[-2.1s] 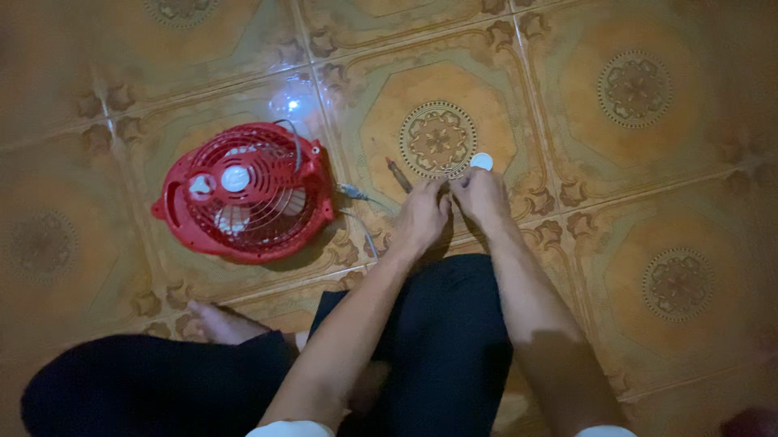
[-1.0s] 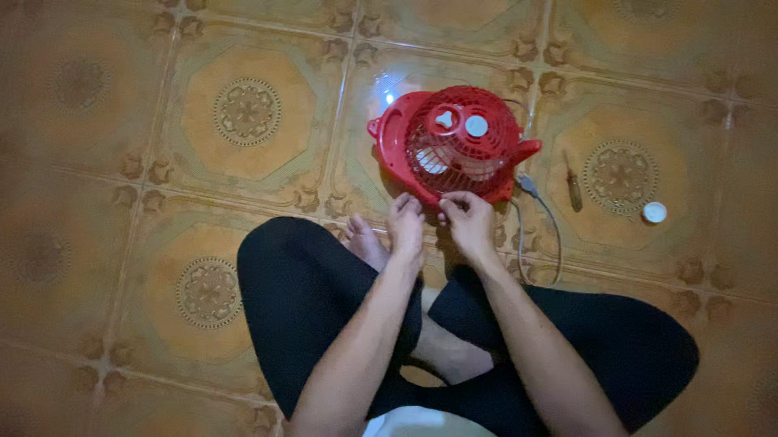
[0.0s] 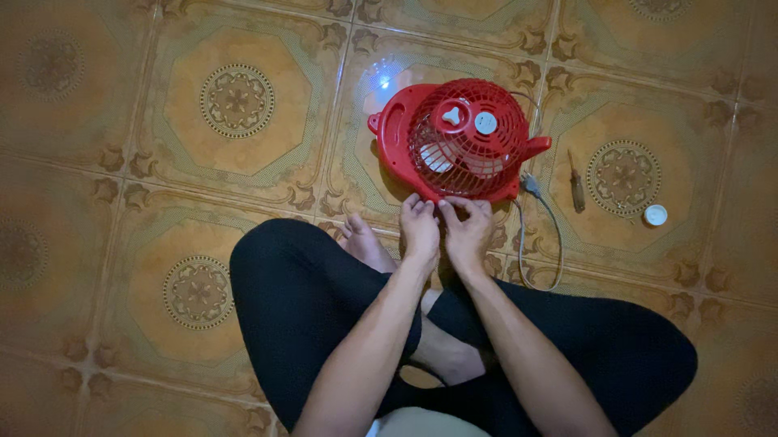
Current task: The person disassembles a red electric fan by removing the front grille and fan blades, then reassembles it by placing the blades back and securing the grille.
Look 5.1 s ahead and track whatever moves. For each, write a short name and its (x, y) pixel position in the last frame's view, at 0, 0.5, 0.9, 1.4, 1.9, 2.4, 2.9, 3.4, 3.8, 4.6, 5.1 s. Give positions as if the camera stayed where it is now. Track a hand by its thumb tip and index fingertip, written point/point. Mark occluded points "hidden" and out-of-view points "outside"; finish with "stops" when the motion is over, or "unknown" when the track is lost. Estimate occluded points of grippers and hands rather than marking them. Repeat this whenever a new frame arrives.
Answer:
small screwdriver with dark brown handle: (576, 185) (580, 182) (584, 179) (584, 179) (494, 197) (471, 199) (463, 187) (468, 189) hidden hidden hidden
left hand: (428, 202)/(419, 193) (436, 203)/(420, 194) (427, 199)/(420, 193) (425, 204)/(421, 196) (429, 200)/(425, 193) (434, 196)/(427, 190) (444, 192)/(429, 185) (443, 191)/(441, 193) (441, 190)/(435, 188) (439, 186)/(445, 191) (438, 186)/(441, 187)
right hand: (444, 204)/(450, 199) (575, 171)/(579, 163) (579, 193)/(593, 177) (571, 176)/(583, 173) (482, 191)/(492, 189) (475, 209)/(481, 193) (475, 203)/(476, 187) (482, 197)/(483, 186) (482, 201)/(486, 192) (481, 203)/(484, 194) (477, 204)/(477, 194)

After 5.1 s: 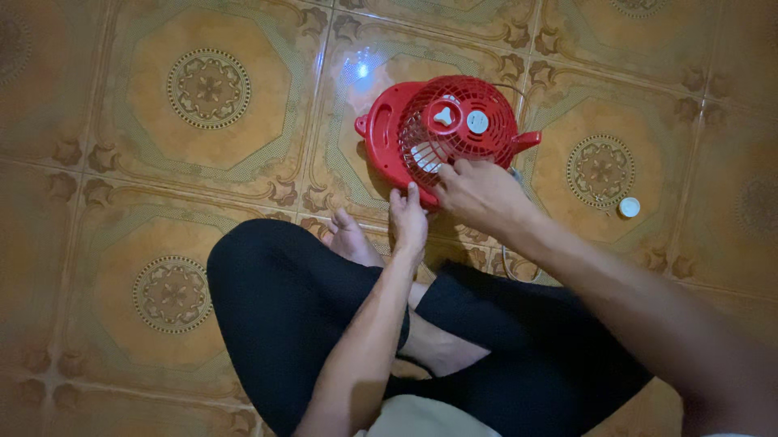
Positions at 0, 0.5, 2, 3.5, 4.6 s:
right hand: (454, 199)/(454, 188) (459, 200)/(457, 185) (454, 202)/(451, 192) (443, 199)/(448, 196) (450, 207)/(457, 208)

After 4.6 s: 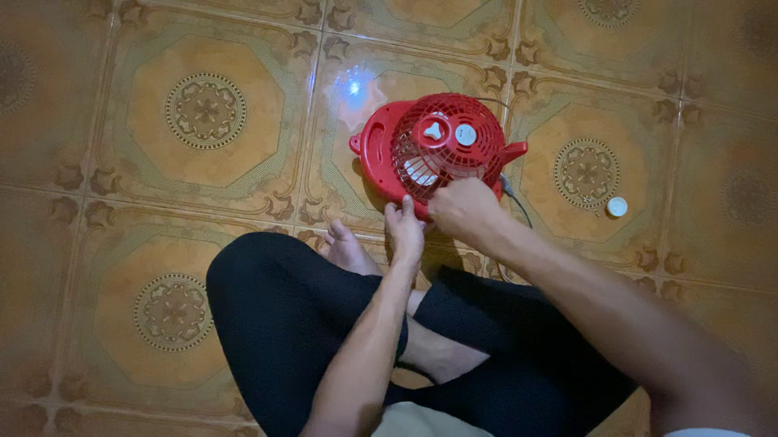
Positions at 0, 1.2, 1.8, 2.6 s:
left hand: (405, 196)/(407, 199) (406, 197)/(406, 204) (403, 200)/(393, 201) (549, 241)/(550, 233)
right hand: (446, 216)/(452, 216) (438, 214)/(446, 215) (441, 217)/(444, 211) (599, 207)/(596, 207)

